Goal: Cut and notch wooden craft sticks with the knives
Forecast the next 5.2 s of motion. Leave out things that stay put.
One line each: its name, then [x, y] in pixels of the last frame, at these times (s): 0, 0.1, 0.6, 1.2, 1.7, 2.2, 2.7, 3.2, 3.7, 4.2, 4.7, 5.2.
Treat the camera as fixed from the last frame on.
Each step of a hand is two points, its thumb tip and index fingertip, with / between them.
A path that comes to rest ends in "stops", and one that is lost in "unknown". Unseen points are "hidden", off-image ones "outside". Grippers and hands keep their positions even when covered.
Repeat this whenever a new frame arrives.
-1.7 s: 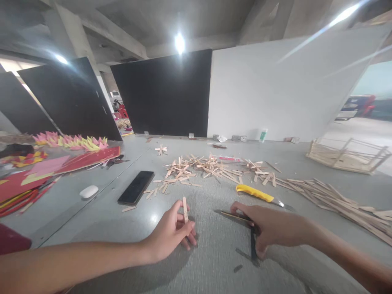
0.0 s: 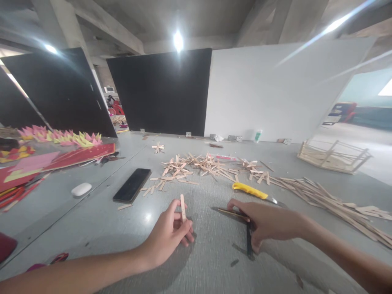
wooden craft stick: [183, 208] [183, 208] [183, 208] [189, 217] [189, 244] [191, 241] [191, 245] [196, 243] [190, 225] [188, 232] [190, 241] [191, 240]
yellow utility knife: [252, 191] [252, 191] [252, 191] [252, 191] [245, 189] [243, 203] [238, 244] [229, 235] [221, 213] [224, 210] [219, 210] [215, 212]
wooden-handled craft knife: [233, 214] [234, 214] [233, 213] [242, 208] [226, 194] stops
black pen with silver tip: [249, 240] [249, 240] [249, 239] [247, 220] [238, 207] stops
left hand: [192, 217]/[187, 214] [192, 217]/[187, 213] [192, 217]/[187, 213] [194, 224]/[191, 206] [192, 259]/[204, 242] [194, 269]/[207, 227] [193, 270]/[196, 242] [184, 249]/[189, 238] [185, 233]/[186, 233] [186, 242]/[200, 222] [192, 257]/[202, 231] [193, 257]/[201, 231]
right hand: [258, 251]/[238, 219] [257, 251]/[238, 219] [257, 251]/[238, 219] [244, 213]/[247, 210] [247, 193]/[246, 186] unknown

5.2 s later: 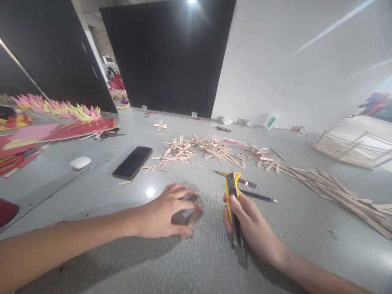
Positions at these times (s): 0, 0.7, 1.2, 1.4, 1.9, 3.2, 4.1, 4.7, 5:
wooden craft stick: [191, 220] [191, 220] [195, 233] [197, 238] [197, 236] [197, 236] [197, 236] [197, 236] [202, 249]
yellow utility knife: [233, 202] [233, 202] [248, 203] [256, 221] [267, 236] [268, 242] [268, 244] [269, 245] [285, 251]
left hand: [192, 236]/[203, 213] [192, 237]/[202, 213] [198, 263]/[210, 222] [201, 273]/[214, 224] [200, 277]/[215, 221] [201, 276]/[214, 219] [200, 273]/[214, 218] [199, 271]/[214, 219] outside/[220, 233]
right hand: [229, 192]/[228, 209] [228, 190]/[223, 199] [231, 200]/[226, 213] [219, 220]/[222, 229] [212, 223]/[211, 232] [212, 224]/[208, 233] [212, 223]/[210, 236] [212, 223]/[210, 235] [217, 234]/[216, 243]

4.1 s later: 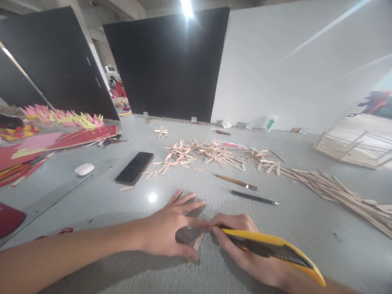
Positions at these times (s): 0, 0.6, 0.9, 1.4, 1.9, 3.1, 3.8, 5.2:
wooden craft stick: [198, 241] [199, 241] [203, 254] [204, 253] [203, 253] [205, 255] stops
yellow utility knife: [268, 247] [269, 248] [285, 253] [269, 243] [265, 243] [266, 245] [264, 245] [269, 251]
left hand: [202, 278]/[216, 222] [201, 276]/[215, 223] outside/[221, 237] outside/[222, 231] outside/[221, 233] outside/[215, 246] outside/[216, 251] outside/[220, 243]
right hand: [213, 227]/[211, 240] [213, 227]/[212, 240] [218, 238]/[218, 247] [211, 241]/[218, 250] [208, 242]/[216, 251] [208, 236]/[224, 256] [206, 237]/[222, 255] [207, 243]/[223, 256]

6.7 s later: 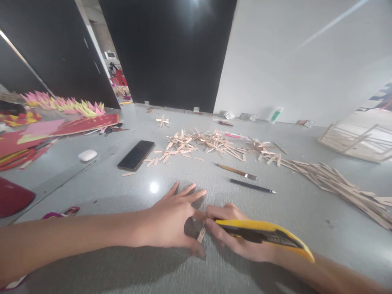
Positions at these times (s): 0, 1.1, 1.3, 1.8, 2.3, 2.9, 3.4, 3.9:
left hand: [210, 270]/[211, 229] [211, 273]/[212, 229] [212, 272]/[213, 227] [212, 272]/[218, 222] [213, 271]/[215, 225] [214, 268]/[214, 228] [212, 268]/[215, 224] [214, 265]/[210, 233]

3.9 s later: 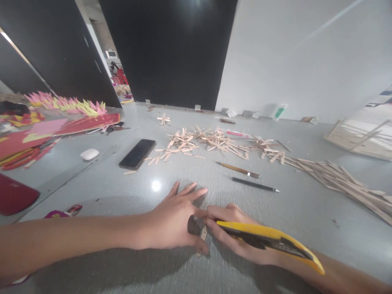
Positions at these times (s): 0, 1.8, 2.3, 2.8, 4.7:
wooden craft stick: [203, 233] [168, 183] [170, 180] [178, 187] [203, 227]
yellow utility knife: [267, 238] hidden [247, 223] hidden hidden
left hand: [216, 264]/[212, 232] [161, 184]/[168, 198] [164, 189]/[173, 191] [175, 193]/[181, 189] [207, 260]/[216, 212]

